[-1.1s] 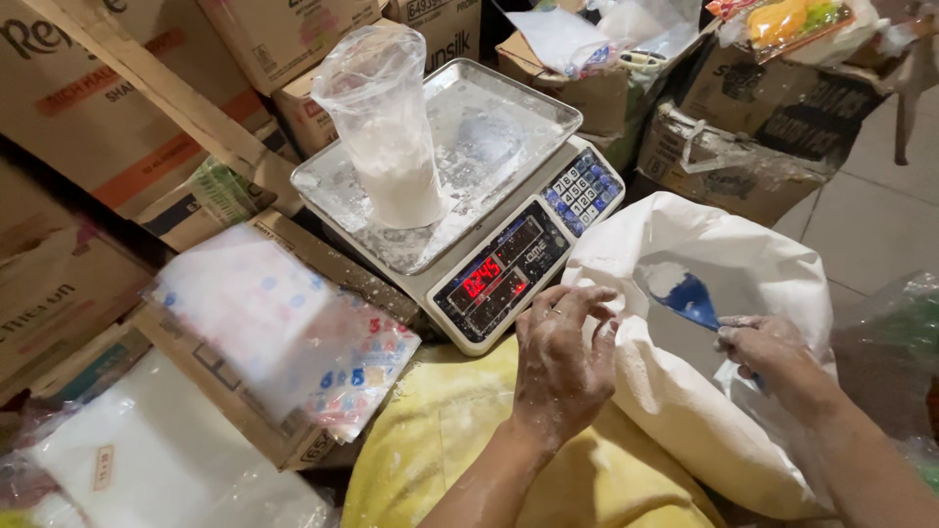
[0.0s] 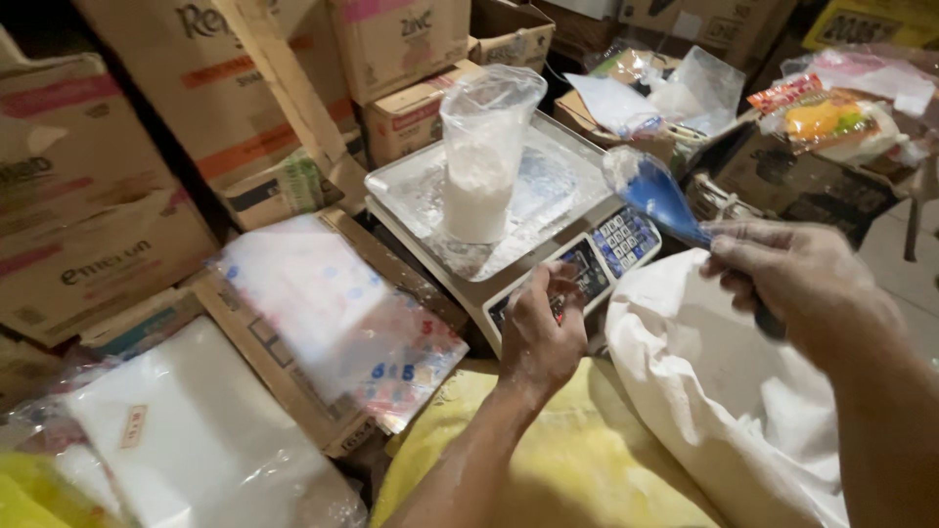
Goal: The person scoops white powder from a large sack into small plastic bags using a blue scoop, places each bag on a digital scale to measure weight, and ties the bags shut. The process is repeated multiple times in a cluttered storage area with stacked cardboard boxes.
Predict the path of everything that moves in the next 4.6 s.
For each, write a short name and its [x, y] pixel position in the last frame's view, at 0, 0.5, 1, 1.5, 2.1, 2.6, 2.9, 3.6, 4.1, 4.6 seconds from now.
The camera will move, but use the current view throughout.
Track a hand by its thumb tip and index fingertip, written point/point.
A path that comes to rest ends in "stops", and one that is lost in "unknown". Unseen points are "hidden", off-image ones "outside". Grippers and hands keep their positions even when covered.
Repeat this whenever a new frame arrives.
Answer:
blue plastic scoop: [663, 201] [549, 53] [535, 66] [557, 80] [490, 107] [381, 292] [369, 293] [372, 294] [390, 293] [582, 283]
left hand: [574, 292]/[569, 271] [480, 232]/[472, 208] [466, 187]/[435, 157] [476, 205]/[453, 179] [452, 238]/[434, 208] [346, 298]/[338, 292] [345, 297]/[334, 291] [362, 300]/[348, 290] [382, 294]/[370, 280] [536, 277]/[532, 262]
right hand: [721, 247]/[710, 268] [625, 67]/[612, 52] [616, 78]/[595, 48] [628, 117]/[617, 100] [584, 158]/[567, 143] [427, 327]/[418, 314] [410, 331]/[408, 316] [404, 337]/[409, 328] [429, 328]/[433, 333] [654, 319]/[653, 323]

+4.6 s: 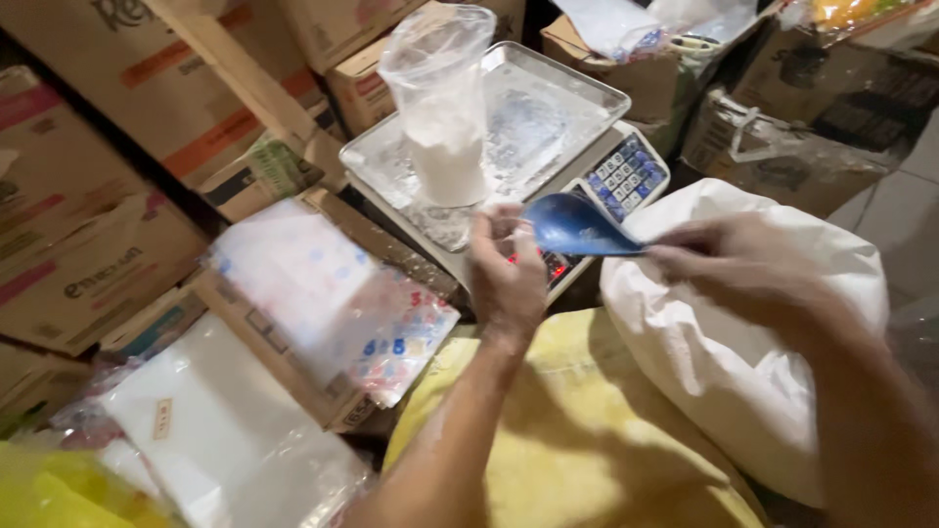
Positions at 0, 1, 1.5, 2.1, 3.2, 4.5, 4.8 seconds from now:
blue plastic scoop: [575, 229] [713, 288] [734, 281] [758, 278] outside outside [446, 193]
left hand: [521, 230]/[516, 215] [753, 333]/[768, 294] [761, 329]/[782, 297] [719, 330]/[730, 304] [432, 123]/[383, 87] [417, 129]/[387, 105] [302, 94]/[287, 79]
right hand: [656, 258]/[657, 262] [729, 305]/[725, 307] [770, 304]/[755, 312] [825, 334]/[805, 339] outside outside [548, 150]/[552, 154]

